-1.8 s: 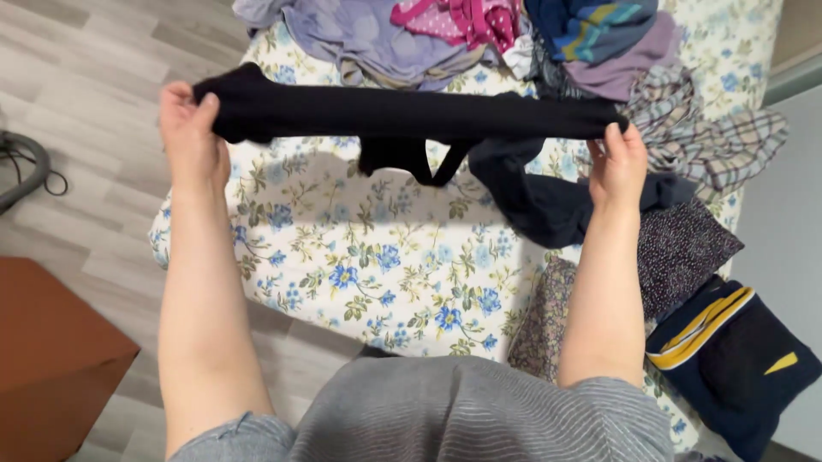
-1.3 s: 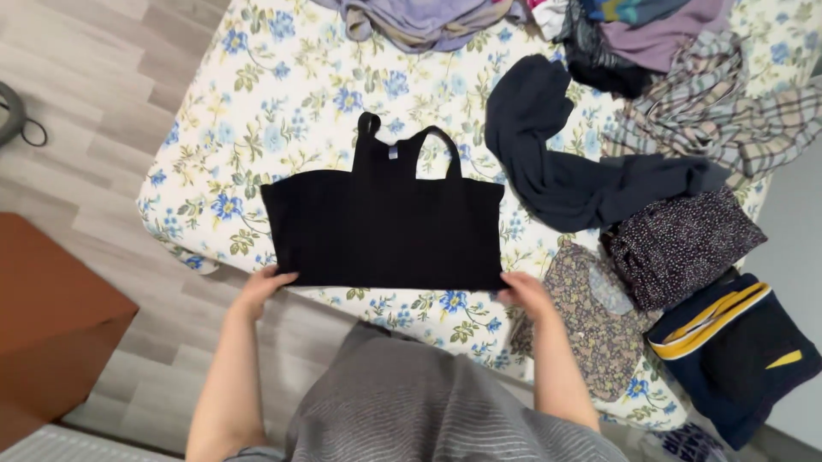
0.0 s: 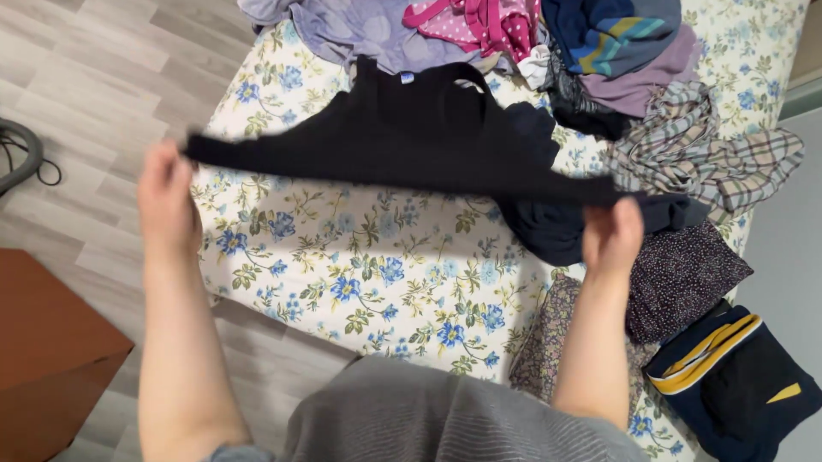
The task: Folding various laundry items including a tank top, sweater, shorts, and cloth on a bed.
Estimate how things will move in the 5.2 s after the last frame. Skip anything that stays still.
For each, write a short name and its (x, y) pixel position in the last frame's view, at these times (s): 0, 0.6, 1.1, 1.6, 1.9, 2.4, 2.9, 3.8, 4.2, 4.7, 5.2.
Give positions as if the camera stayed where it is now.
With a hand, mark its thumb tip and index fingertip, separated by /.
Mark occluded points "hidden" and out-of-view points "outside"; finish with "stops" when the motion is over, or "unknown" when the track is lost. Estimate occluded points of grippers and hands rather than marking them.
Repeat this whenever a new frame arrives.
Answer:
black tank top: (405, 148) (386, 266) (395, 232) (396, 220) (383, 213) (355, 206) (388, 228) (733, 368) (699, 349) (713, 354) (713, 354)
left hand: (187, 163)/(186, 152) (258, 331)/(259, 327) (266, 210)/(271, 212) (311, 219)/(282, 220) (323, 225)/(316, 216) (304, 215)/(312, 219) (367, 220)/(367, 211) (788, 337)/(819, 331) (688, 373)/(722, 354) (528, 313)/(538, 297) (418, 220)/(419, 209)
right hand: (624, 201)/(616, 196) (523, 328)/(519, 327) (536, 225)/(531, 225) (495, 237)/(512, 245) (451, 213)/(459, 202) (332, 234)/(332, 220) (429, 244)/(425, 232) (693, 410)/(698, 398) (638, 394)/(644, 393) (546, 329)/(546, 320) (499, 176)/(502, 173)

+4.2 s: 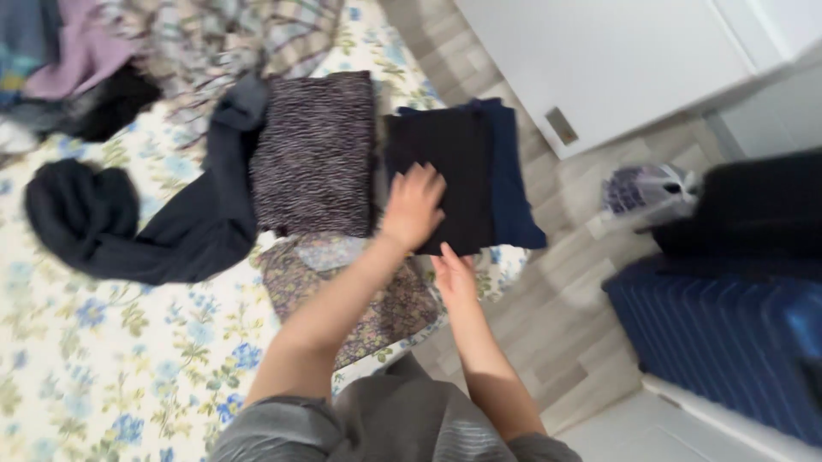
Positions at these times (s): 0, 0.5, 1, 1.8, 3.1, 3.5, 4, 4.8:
blue striped sweater: (23, 45) (23, 45) (23, 45) outside (90, 333) (25, 396) (32, 425) outside
left hand: (440, 216)/(441, 178) (294, 312)/(286, 291) (160, 326)/(151, 316) (165, 306)/(137, 301) (167, 412)/(166, 399) (148, 387)/(144, 367) (153, 413)/(161, 407) outside
right hand: (446, 251)/(455, 240) (330, 294)/(328, 284) (152, 227)/(156, 217) (89, 75)/(109, 78) (211, 285)/(208, 280) (212, 398)/(180, 413) (217, 433)/(186, 451) outside

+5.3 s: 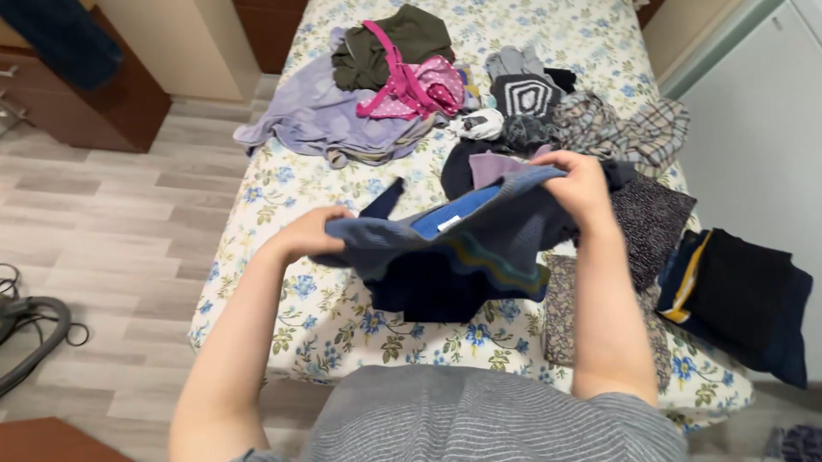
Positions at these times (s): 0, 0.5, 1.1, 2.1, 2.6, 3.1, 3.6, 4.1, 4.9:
blue striped sweater: (443, 257) (467, 292) (467, 230) (476, 230) (476, 180) (457, 216) (406, 246) (405, 267) (389, 284)
left hand: (345, 245)/(353, 230) (336, 240)/(339, 237) (513, 126)/(517, 107) (499, 117)/(498, 116) (171, 44)/(140, 20) (180, 52)/(172, 36) (345, 218)/(326, 197) (329, 347)/(312, 349) (492, 412)/(466, 388)
right hand: (540, 171)/(535, 161) (664, 267)/(651, 264) (523, 126)/(566, 67) (526, 168)/(502, 162) (811, 153)/(815, 144) (746, 118)/(767, 106) (492, 224)/(502, 207) (496, 342)/(530, 345) (509, 316)/(514, 315)

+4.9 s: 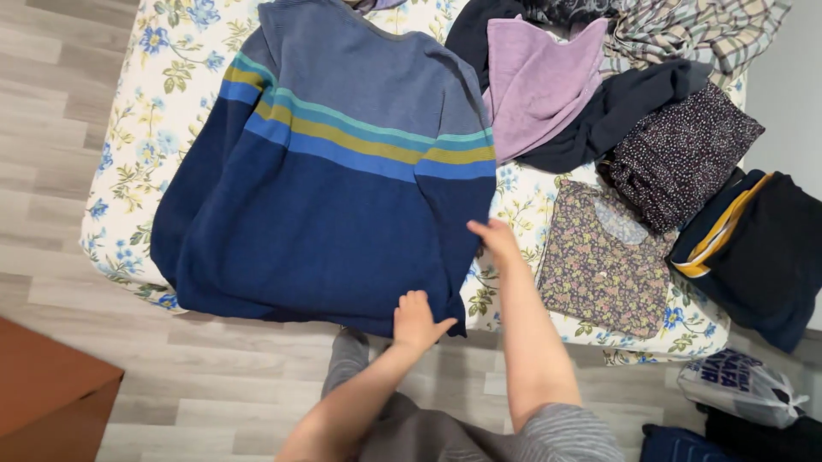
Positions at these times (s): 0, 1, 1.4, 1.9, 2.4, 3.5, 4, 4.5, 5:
blue striped sweater: (340, 180) (275, 160) (205, 95) (266, 143) (245, 162) (271, 152) (253, 153) (228, 150) (258, 149)
left hand: (449, 320)/(424, 297) (152, 215)/(133, 213) outside (163, 233)/(156, 234) (86, 275)/(74, 278) (382, 277)/(362, 258) (331, 277)/(333, 266) (305, 293)/(296, 279) (315, 284)/(318, 271)
right hand: (478, 218)/(485, 216) (273, 52)/(276, 20) outside (233, 86)/(236, 59) (349, 156)/(351, 148) (532, 192)/(548, 186) (519, 89)/(519, 57) (349, 106)/(352, 93) (418, 35)/(421, 40)

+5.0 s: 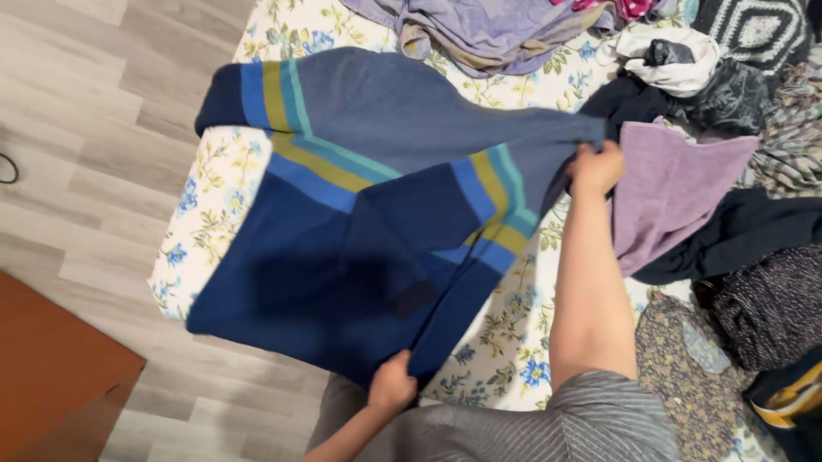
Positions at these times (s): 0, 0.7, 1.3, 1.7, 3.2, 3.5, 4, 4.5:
blue striped sweater: (379, 218) (373, 188) (406, 198) (409, 212) (392, 229) (404, 228) (416, 229) (427, 223)
left hand: (407, 377)/(409, 358) (273, 261)/(240, 242) (314, 319)/(318, 293) (319, 215)/(315, 210) (256, 300)/(217, 275) (303, 324)/(305, 305) (346, 334)/(344, 323) (341, 204)/(340, 199)
right hand: (586, 145)/(587, 150) (330, 83)/(349, 38) (480, 74)/(453, 90) (412, 151)/(432, 150) (515, 230)/(518, 221) (562, 271)/(562, 263) (457, 367)/(469, 335) (447, 163)/(445, 163)

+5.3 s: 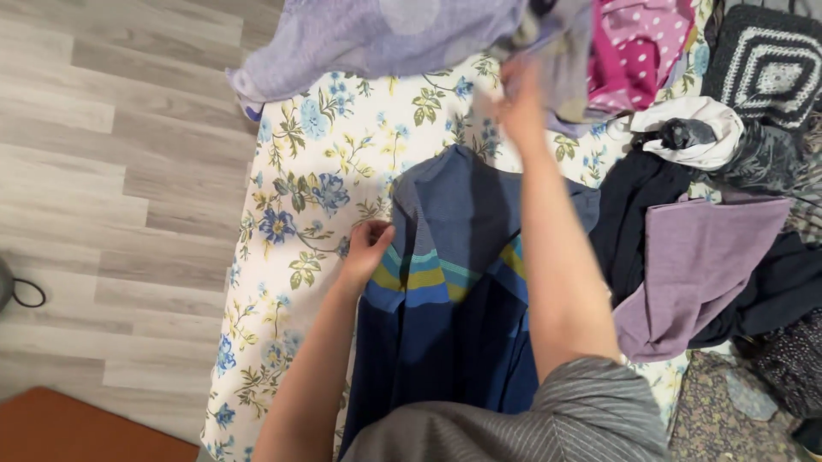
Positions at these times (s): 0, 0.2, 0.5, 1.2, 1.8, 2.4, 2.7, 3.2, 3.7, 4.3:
blue striped sweater: (462, 289) (465, 289) (472, 295) (477, 298) (487, 296) (481, 306) (472, 302) (470, 301) (454, 296) (448, 312)
lavender dotted fleece garment: (392, 36) (390, 62) (390, 62) (390, 62) (390, 62) (390, 62) (390, 62) (390, 62) hidden hidden
left hand: (392, 230)/(389, 230) (413, 252)/(395, 229) (415, 273)/(395, 242) (421, 261)/(415, 252) (453, 151)/(440, 136) (460, 183)/(470, 187) (449, 238)/(454, 245) (432, 297)/(435, 286) (383, 424)/(372, 414) outside
right hand: (486, 103)/(516, 71) (468, 159)/(482, 135) (474, 180)/(502, 177) (569, 205)/(573, 204) (600, 204)/(624, 208) (483, 262)/(495, 245) (489, 309)/(504, 304) (465, 393)/(489, 379) (433, 417)/(444, 398) outside/(392, 455)

